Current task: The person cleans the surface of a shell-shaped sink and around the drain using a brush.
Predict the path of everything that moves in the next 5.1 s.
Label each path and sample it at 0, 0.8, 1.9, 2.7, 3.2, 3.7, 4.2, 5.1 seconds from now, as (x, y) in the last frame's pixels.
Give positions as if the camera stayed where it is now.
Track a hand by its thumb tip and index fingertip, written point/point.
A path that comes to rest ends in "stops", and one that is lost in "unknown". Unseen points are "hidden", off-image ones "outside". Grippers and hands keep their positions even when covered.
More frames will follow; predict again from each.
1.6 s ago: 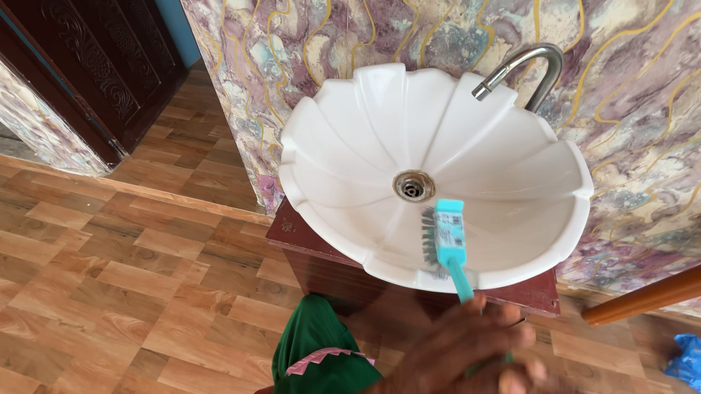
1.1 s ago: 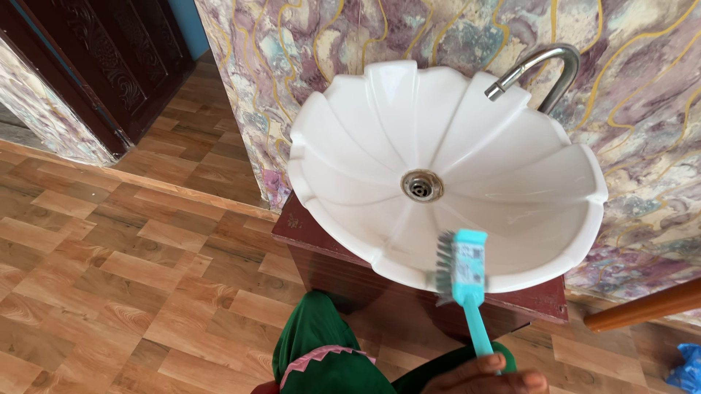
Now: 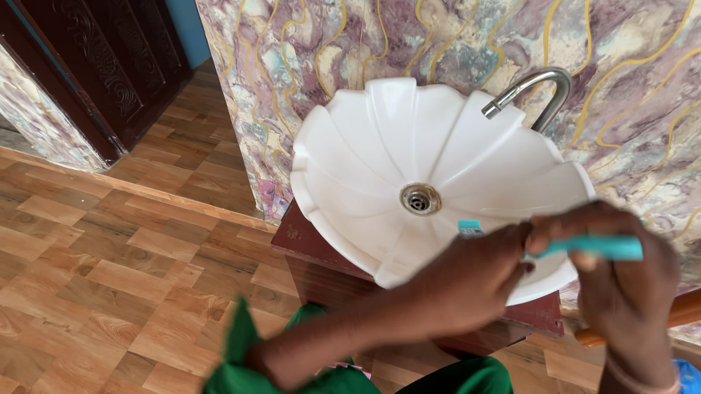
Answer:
turquoise scrub brush: (544, 246) (543, 222) (587, 274) (563, 237) (584, 218) (561, 205) (540, 199) (535, 171)
left hand: (521, 266)/(528, 241) (524, 224)/(546, 211) (576, 280)/(607, 269) (557, 234)/(590, 232) (562, 215)/(606, 214) (548, 212)/(568, 199) (523, 200)/(537, 197) (508, 201)/(542, 162)
right hand: (567, 237)/(564, 224) (535, 238)/(521, 212) (635, 304)/(655, 300) (584, 258)/(621, 260) (588, 247)/(621, 251) (591, 217)/(621, 212) (569, 217)/(588, 207) (575, 202)/(588, 184)

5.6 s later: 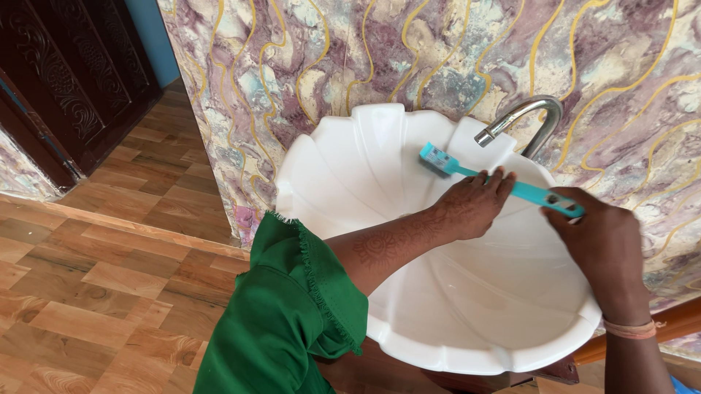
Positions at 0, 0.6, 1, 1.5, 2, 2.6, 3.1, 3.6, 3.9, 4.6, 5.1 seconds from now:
turquoise scrub brush: (502, 184) (514, 180) (509, 180) (480, 187) (446, 163) (411, 185) (415, 195) (416, 216) (423, 204) (425, 209) (412, 183)
left hand: (484, 209)/(512, 172) (487, 231)/(519, 182) (490, 229)/(513, 181) (483, 241)/(493, 192) (455, 213)/(465, 168) (447, 214)/(449, 204) (462, 208)/(465, 204) (472, 219)/(474, 212) (477, 227)/(475, 222) (465, 236)/(476, 230) (444, 207)/(446, 205)
right hand: (550, 213)/(560, 194) (552, 214)/(568, 198) (546, 215)/(560, 195) (524, 219)/(535, 200) (498, 189)/(506, 179) (469, 207)/(474, 198) (479, 217)/(489, 208) (497, 213)/(491, 200) (491, 224)/(490, 224) (490, 244)/(492, 240) (494, 245)/(475, 216)

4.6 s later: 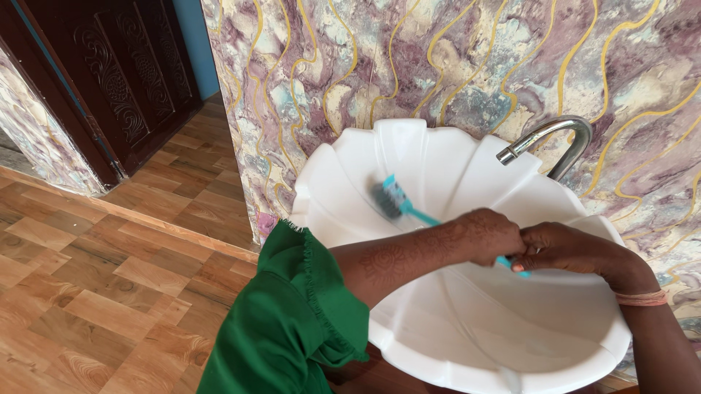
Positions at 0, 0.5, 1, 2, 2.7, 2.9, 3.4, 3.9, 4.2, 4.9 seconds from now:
turquoise scrub brush: (447, 229) (435, 201) (438, 205) (471, 209) (482, 199) (486, 196) (477, 215) (507, 245) (508, 223) (420, 193)
left hand: (487, 259)/(499, 254) (467, 228)/(468, 226) (481, 227)/(484, 224) (495, 243)/(500, 243) (489, 234)/(516, 233) (498, 234)/(510, 230) (492, 244)/(504, 245) (548, 279)/(557, 253) (549, 230)/(549, 199) (432, 126)/(417, 139)
right hand: (514, 268)/(516, 265) (517, 270)/(499, 238) (515, 263)/(510, 234) (520, 276)/(526, 263) (514, 268)/(508, 253) (515, 265)/(507, 249) (528, 261)/(518, 249) (519, 258)/(516, 250) (515, 257)/(513, 249) (524, 255)/(503, 243)

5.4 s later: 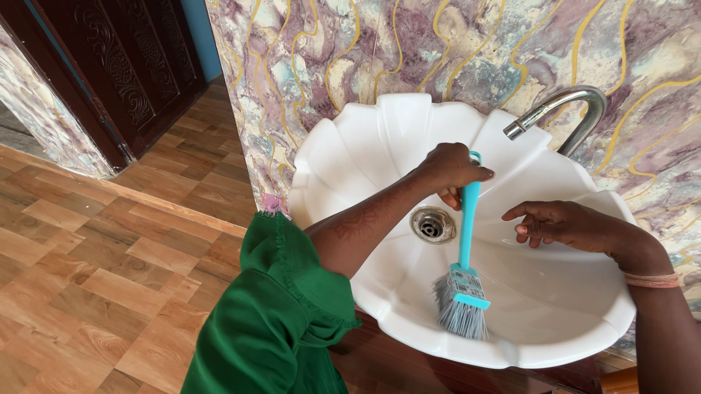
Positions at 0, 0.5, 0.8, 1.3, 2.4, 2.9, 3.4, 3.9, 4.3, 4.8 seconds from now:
turquoise scrub brush: (466, 243) (472, 254) (440, 237) (485, 252) (472, 223) (468, 226) (456, 208) (475, 188) (474, 192) (479, 201)
left hand: (485, 174)/(460, 185) (497, 185)/(470, 198) (466, 176)/(441, 188) (508, 178)/(480, 196) (471, 152)/(453, 170) (465, 159)/(445, 167) (449, 156)/(425, 143) (483, 135)/(474, 133) (474, 154)/(462, 148) (420, 144)/(421, 146)
right hand: (528, 229)/(510, 222) (527, 229)/(508, 222) (530, 230)/(510, 222) (527, 230)/(509, 224) (529, 273)/(506, 257) (538, 299)/(506, 280) (511, 261)/(503, 254) (529, 237)/(518, 229) (476, 203)/(479, 188) (466, 201)/(473, 198)

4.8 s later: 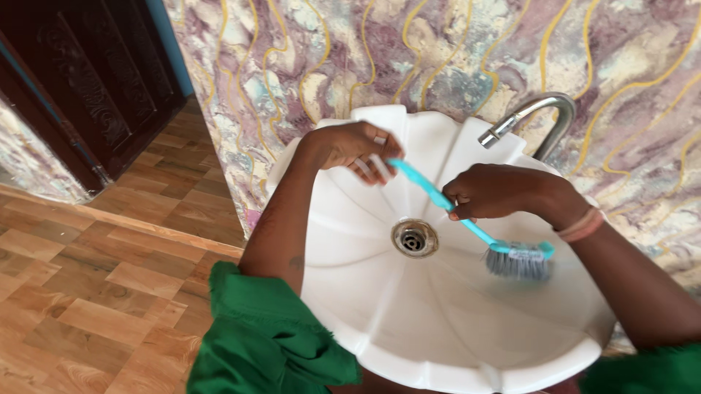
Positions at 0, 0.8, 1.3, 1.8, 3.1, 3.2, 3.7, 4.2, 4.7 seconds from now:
turquoise scrub brush: (460, 217) (450, 232) (454, 243) (456, 258) (469, 204) (470, 200) (479, 201) (449, 224) (445, 214)
left hand: (395, 162)/(398, 162) (385, 192)/(384, 180) (398, 211)/(400, 195) (411, 187)/(392, 175) (399, 208)/(405, 192) (402, 207)/(408, 188) (421, 217)/(413, 204) (417, 238)/(389, 219) (420, 235)/(400, 220)
right hand: (446, 218)/(454, 214) (432, 230)/(443, 224) (443, 247)/(456, 243) (439, 251)/(446, 246) (467, 216)/(467, 206) (469, 211)/(468, 200) (484, 205)/(482, 201) (459, 231)/(457, 224) (453, 220)/(448, 211)

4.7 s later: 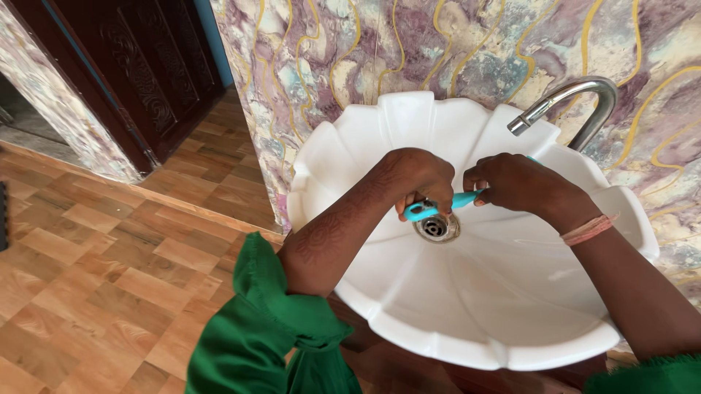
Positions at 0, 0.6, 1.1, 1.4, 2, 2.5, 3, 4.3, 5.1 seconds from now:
turquoise scrub brush: (469, 197) (464, 201) (431, 249) (429, 251) (471, 309) (475, 301) (518, 279) (486, 275) (490, 279)
left hand: (442, 216)/(423, 202) (439, 228)/(452, 193) (423, 284)/(429, 257) (423, 288)/(418, 255) (491, 355)/(478, 319) (516, 339)/(493, 312) (547, 297)/(528, 270) (507, 283)/(489, 263) (484, 291)/(510, 249)
right hand: (477, 204)/(472, 195) (467, 207)/(457, 193) (426, 282)/(420, 254) (439, 303)/(434, 254) (493, 332)/(490, 304) (510, 328)/(501, 299) (538, 286)/(539, 265) (502, 277)/(500, 265) (553, 285)/(533, 269)

